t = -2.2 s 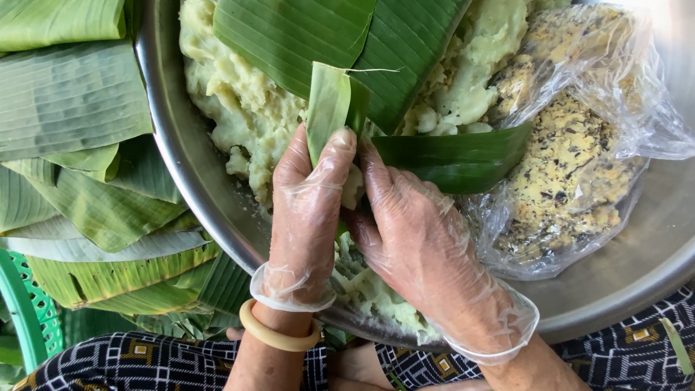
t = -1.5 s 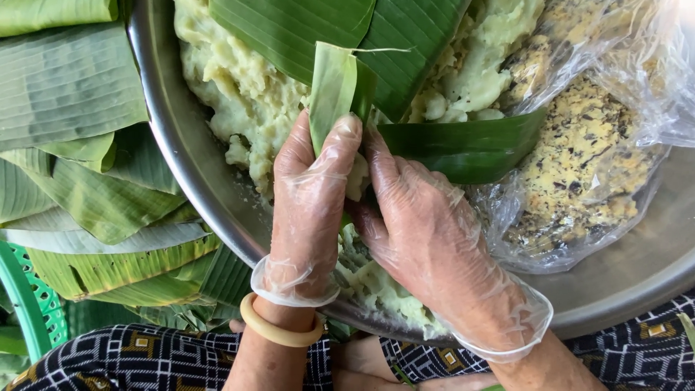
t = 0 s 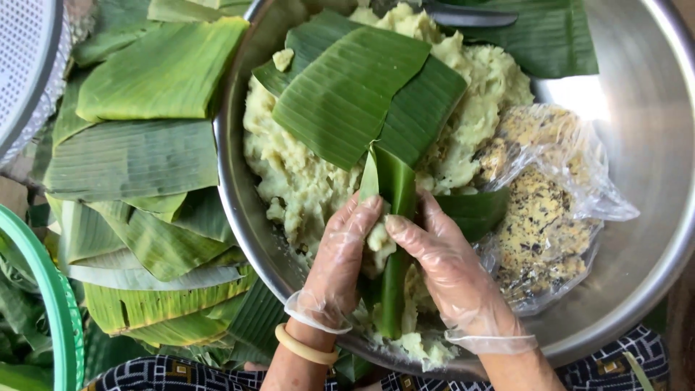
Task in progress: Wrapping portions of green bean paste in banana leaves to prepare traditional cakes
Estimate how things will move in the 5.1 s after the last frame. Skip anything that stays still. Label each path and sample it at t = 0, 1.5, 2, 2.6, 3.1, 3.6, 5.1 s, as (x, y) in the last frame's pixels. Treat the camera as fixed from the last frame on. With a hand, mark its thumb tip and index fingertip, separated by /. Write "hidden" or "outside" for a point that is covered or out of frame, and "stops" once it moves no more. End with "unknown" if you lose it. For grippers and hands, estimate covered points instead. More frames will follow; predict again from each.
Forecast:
banana leaf parcel with green paste: (389, 223) (385, 245) (396, 252) (371, 220) (375, 219) (378, 224) (458, 259)
left hand: (375, 204)/(394, 200) (360, 198)/(383, 223) (360, 198)/(396, 212) (323, 190)/(349, 185) (330, 189)/(359, 186) (344, 189)/(375, 192) (417, 230)/(457, 215)
right hand: (393, 228)/(386, 177) (392, 224)/(393, 217) (388, 233)/(382, 205) (501, 259)/(496, 239) (521, 277)/(515, 277) (377, 228)/(381, 152) (463, 297)/(457, 305)

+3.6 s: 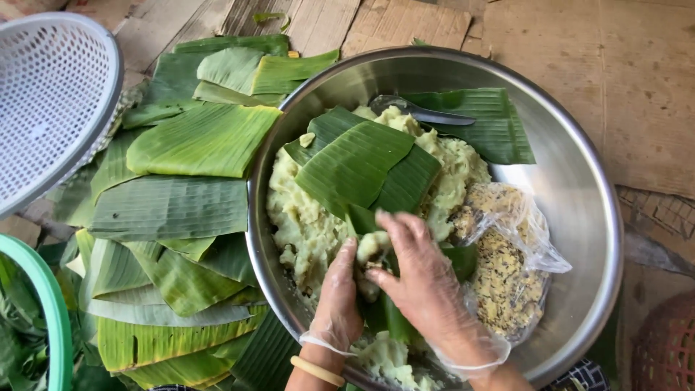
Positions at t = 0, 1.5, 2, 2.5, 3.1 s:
banana leaf parcel with green paste: (377, 272) (445, 305) (491, 329) (490, 362) (436, 360)
left hand: (349, 240)/(375, 244) (414, 278)/(443, 267) (508, 340)/(501, 293) (492, 340)/(495, 336) (421, 313)/(438, 320)
right hand: (375, 275)/(382, 211) (449, 340)/(444, 347) (495, 360)/(489, 362) (496, 385)/(474, 374) (447, 383)/(438, 325)

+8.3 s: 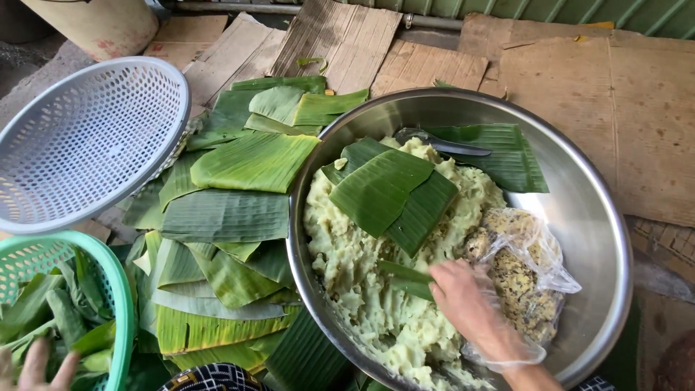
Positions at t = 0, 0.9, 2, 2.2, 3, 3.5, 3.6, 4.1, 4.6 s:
narrow dark banana leaf strip: (413, 280) (513, 206) stops
lump of pale green paste: hidden hidden (393, 293) (400, 291) (404, 293) (397, 284) (400, 282) (404, 281) (425, 289)
left hand: (88, 351)/(50, 332) (330, 250)/(330, 233) (394, 288)/(396, 275) (388, 267)/(394, 260) (388, 263)/(399, 261) (384, 262)/(397, 259) (396, 270)/(396, 256) (399, 273)/(396, 253) (394, 265)/(418, 256)
right hand: (435, 284)/(434, 274) (386, 375)/(388, 357) (398, 306)/(397, 298) (456, 300)/(444, 265) (489, 293)/(482, 286) (404, 318)/(403, 288) (405, 311)/(403, 294) (474, 303)/(486, 268) (427, 295)/(423, 265)

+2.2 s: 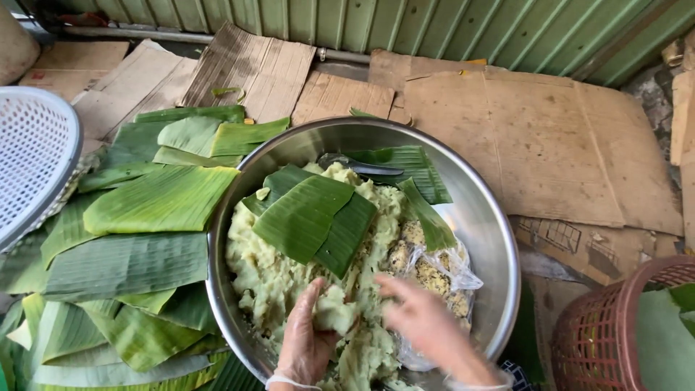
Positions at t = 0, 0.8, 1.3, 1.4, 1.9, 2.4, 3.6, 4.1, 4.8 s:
lump of pale green paste: (335, 312) (337, 313) (331, 305) (333, 302) (336, 301) (356, 306) (329, 306) (332, 320) (357, 319)
left hand: (320, 289)/(327, 280) (319, 285)/(331, 281) (315, 284)/(329, 280) (327, 292)/(328, 276) (330, 294)/(327, 274) (324, 286)/(348, 273) (333, 303)/(329, 284) (317, 295)/(343, 270) (302, 271)/(303, 272)
right hand: (386, 312)/(374, 279) (416, 300)/(409, 295) (340, 339)/(337, 308) (341, 331)/(338, 314) (403, 313)/(412, 277) (360, 312)/(353, 282) (345, 343)/(337, 333) (322, 331)/(341, 278) (352, 317)/(349, 291)

